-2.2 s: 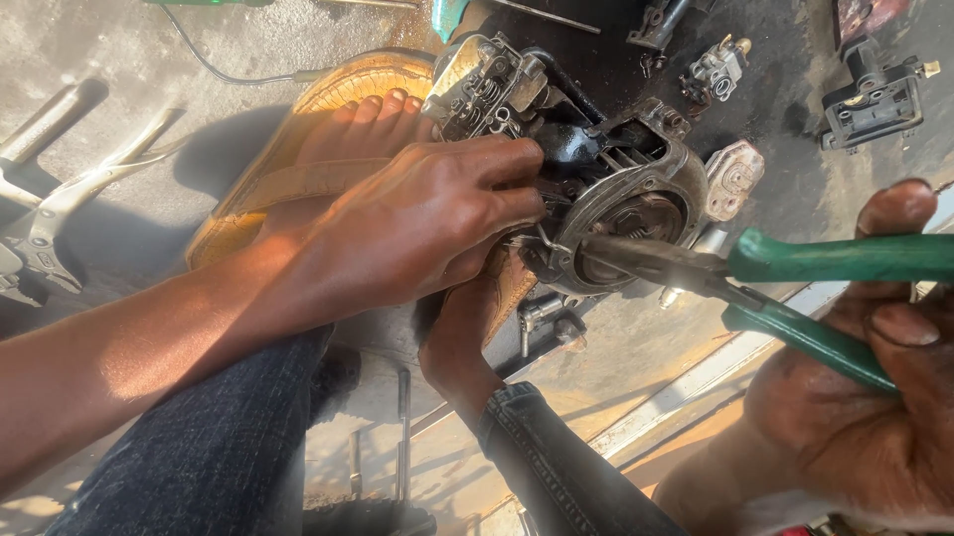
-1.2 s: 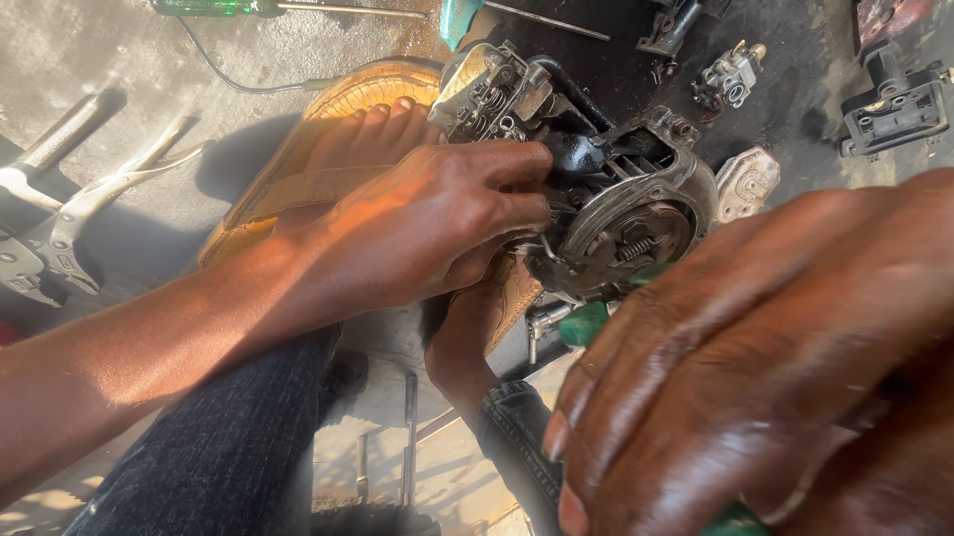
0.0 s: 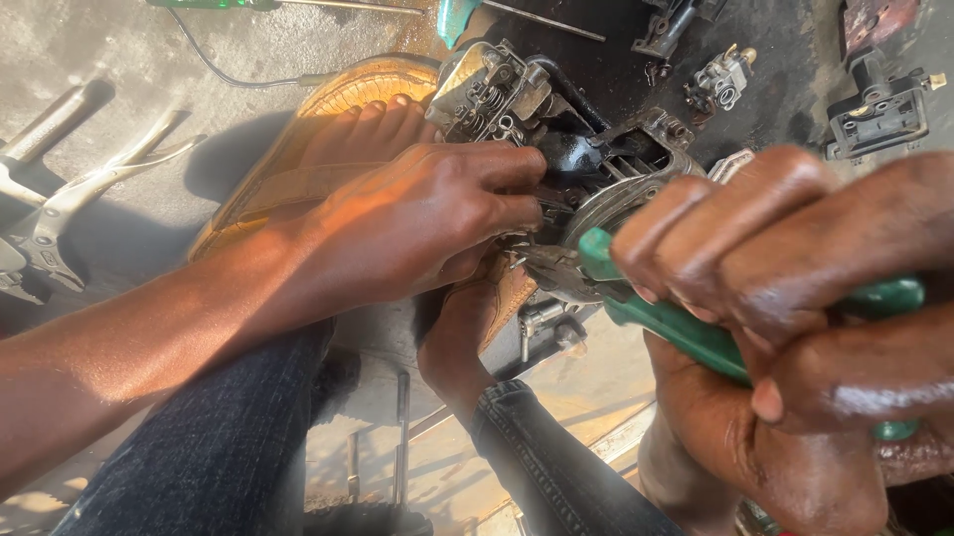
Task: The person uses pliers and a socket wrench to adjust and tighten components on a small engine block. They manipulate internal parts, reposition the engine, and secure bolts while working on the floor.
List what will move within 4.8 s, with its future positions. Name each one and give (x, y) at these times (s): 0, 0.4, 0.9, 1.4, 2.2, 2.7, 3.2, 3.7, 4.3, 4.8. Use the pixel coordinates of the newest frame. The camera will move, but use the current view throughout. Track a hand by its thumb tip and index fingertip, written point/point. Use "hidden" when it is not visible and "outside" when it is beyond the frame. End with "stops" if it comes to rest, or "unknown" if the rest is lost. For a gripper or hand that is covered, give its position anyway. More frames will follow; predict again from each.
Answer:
green-handled needle-nose pliers: (671, 316) (653, 332) (662, 313) (626, 340) (713, 309) (644, 338) (611, 343) (629, 337) (589, 313) (619, 267)
left hand: (490, 233)/(533, 213) (479, 219)/(543, 200) (473, 241)/(541, 210) (467, 237)/(537, 210) (474, 234)/(549, 192) (489, 230)/(562, 185) (482, 230)/(558, 200) (483, 242)/(545, 204) (487, 237)/(560, 202) (471, 237)/(533, 207)
right hand: (675, 409)/(701, 327) (735, 416)/(805, 450) (707, 321)/(882, 295) (704, 329)/(791, 323) (799, 432)/(826, 411) outside outside outside outside/(679, 528) (764, 402)/(738, 351)

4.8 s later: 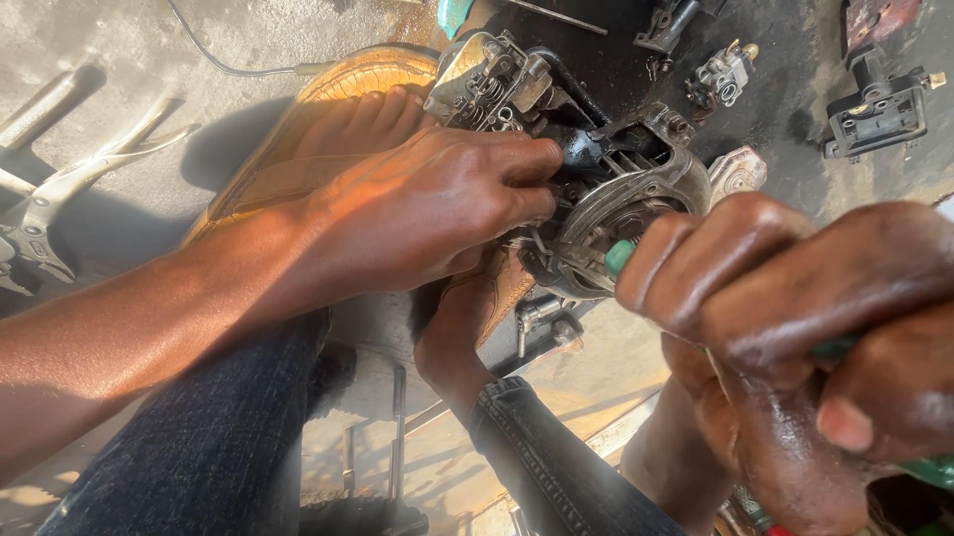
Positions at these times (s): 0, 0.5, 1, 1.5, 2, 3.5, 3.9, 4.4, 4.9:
green-handled needle-nose pliers: (620, 262) (703, 321) (789, 346) (734, 351) (701, 353) (774, 339) (730, 306) (720, 305) (715, 308)
small engine block: (583, 162) (582, 163) (581, 165) (590, 168) (594, 167) (606, 180) (611, 182) (618, 192) (594, 176)
left hand: (470, 231)/(532, 201) (475, 231)/(541, 200) (509, 223)/(559, 205) (533, 168)/(575, 139) (528, 213)/(597, 165) (613, 171)/(543, 194) (615, 187)/(606, 194) (584, 179)/(616, 159) (566, 226)/(582, 208)
right hand: (766, 399)/(739, 347) (713, 318)/(760, 275) (866, 366)/(895, 364) (768, 359)/(885, 353) (741, 339)/(803, 320) (875, 402)/(899, 379) (803, 355)/(795, 332) (770, 370)/(795, 356) (814, 403)/(855, 427)

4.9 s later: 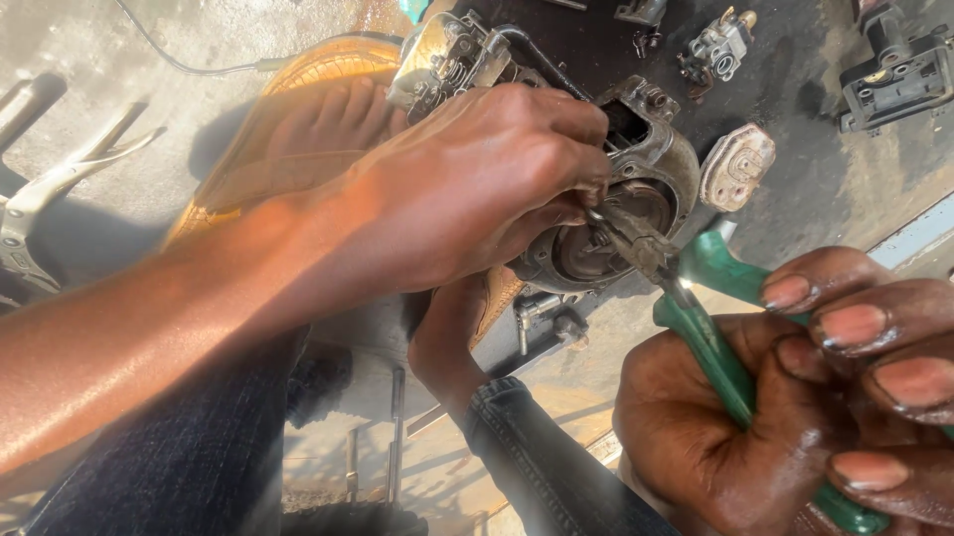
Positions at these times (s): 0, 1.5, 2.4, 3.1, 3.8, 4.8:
green-handled needle-nose pliers: (708, 298) (778, 319) (755, 348) (684, 296) (690, 322) (758, 319)
left hand: (545, 216)/(561, 196) (533, 183)/(591, 168) (537, 204)/(581, 198) (521, 225)/(542, 202) (529, 210)/(583, 180) (524, 166)/(542, 179)
right hand: (819, 400)/(862, 427) (870, 357)/(907, 330) (869, 434)/(910, 399) (772, 462)/(784, 388) (772, 402)/(789, 381) (840, 331)/(845, 329)

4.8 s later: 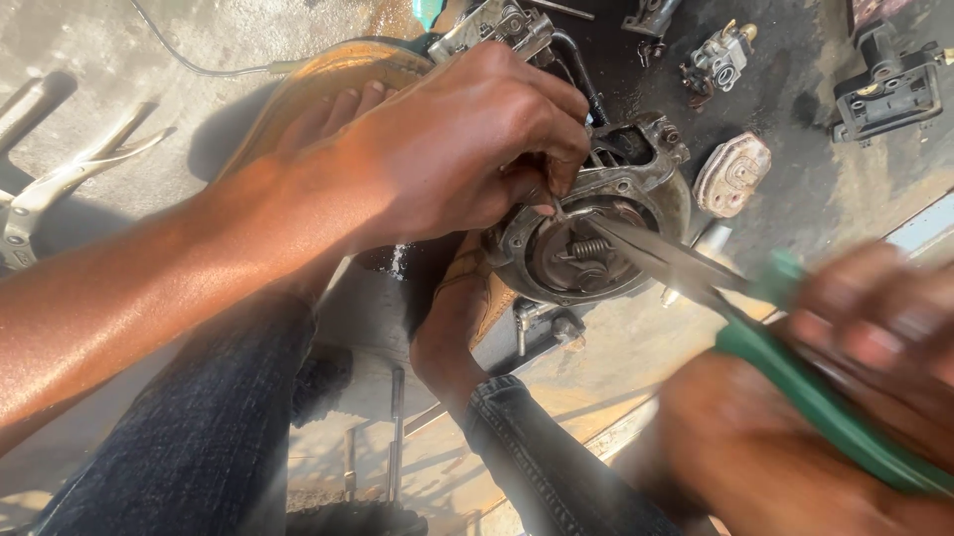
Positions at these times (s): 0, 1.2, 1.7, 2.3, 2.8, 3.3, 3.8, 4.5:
small engine block: (574, 167) (575, 153) (575, 163) (595, 164) (598, 165) (603, 165) (584, 168) (576, 161)
left hand: (534, 172)/(551, 186) (535, 222)/(589, 183) (493, 83)/(501, 35) (569, 72)/(557, 66) (578, 70)/(560, 75) (555, 95)/(544, 92) (483, 120)/(475, 138) (458, 133)/(445, 162)
right hand: (840, 337)/(843, 336) (605, 211)/(675, 128) (639, 223)/(692, 136) (663, 215)/(705, 131) (669, 217)/(705, 132) (683, 197)/(708, 140) (637, 203)/(699, 120) (764, 126)/(747, 96)

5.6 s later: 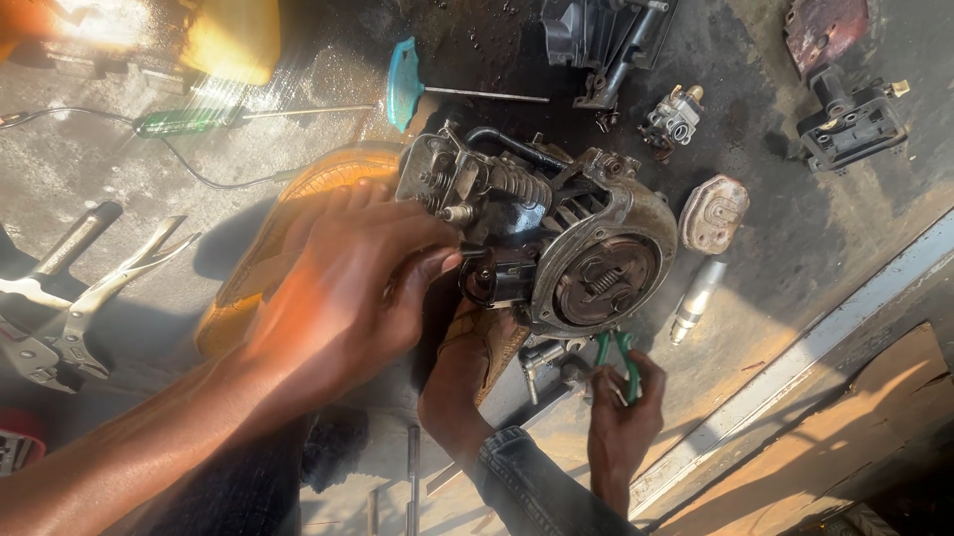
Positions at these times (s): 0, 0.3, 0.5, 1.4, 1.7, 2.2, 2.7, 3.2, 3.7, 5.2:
green-handled needle-nose pliers: (616, 357) (569, 355) (574, 361) (638, 363) (604, 332) (591, 285) (557, 255) (590, 244) (578, 254) (564, 265)
left hand: (435, 261)/(447, 245) (426, 274)/(435, 260) (453, 276)/(444, 257) (466, 270)/(479, 254) (476, 262)/(502, 263) (485, 271)/(527, 264) (486, 264)/(512, 267) (506, 266)/(528, 266) (483, 278)/(536, 264) (490, 275)/(531, 245)
right hand: (596, 373)/(627, 352) (551, 353)/(570, 341) (567, 350)/(576, 334) (628, 377)/(605, 359) (582, 351)/(563, 312) (566, 310)/(557, 274) (543, 298)/(545, 271) (554, 296)/(567, 277) (547, 302)/(560, 269) (583, 295)/(581, 264)

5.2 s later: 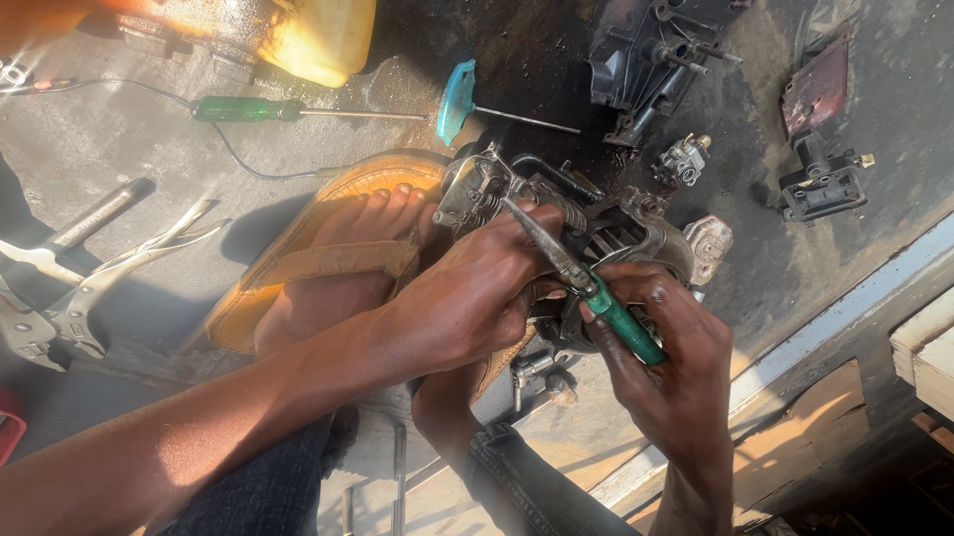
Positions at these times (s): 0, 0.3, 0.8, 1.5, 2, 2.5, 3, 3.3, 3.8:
green-handled needle-nose pliers: (589, 287) (658, 345) (609, 411) (611, 371) (602, 364) (601, 357) stops
left hand: (521, 290)/(563, 266) (533, 285)/(559, 278) (515, 278)/(563, 260) (529, 276)/(547, 268) (528, 274)/(545, 268) stops
right hand: (604, 316)/(605, 288) (644, 403)/(616, 388) (610, 483)/(575, 411) (610, 443)/(586, 369) (603, 432)/(580, 363) (602, 419)/(580, 363) (600, 411)/(579, 364) (601, 411)/(578, 362) (606, 406)/(609, 338)

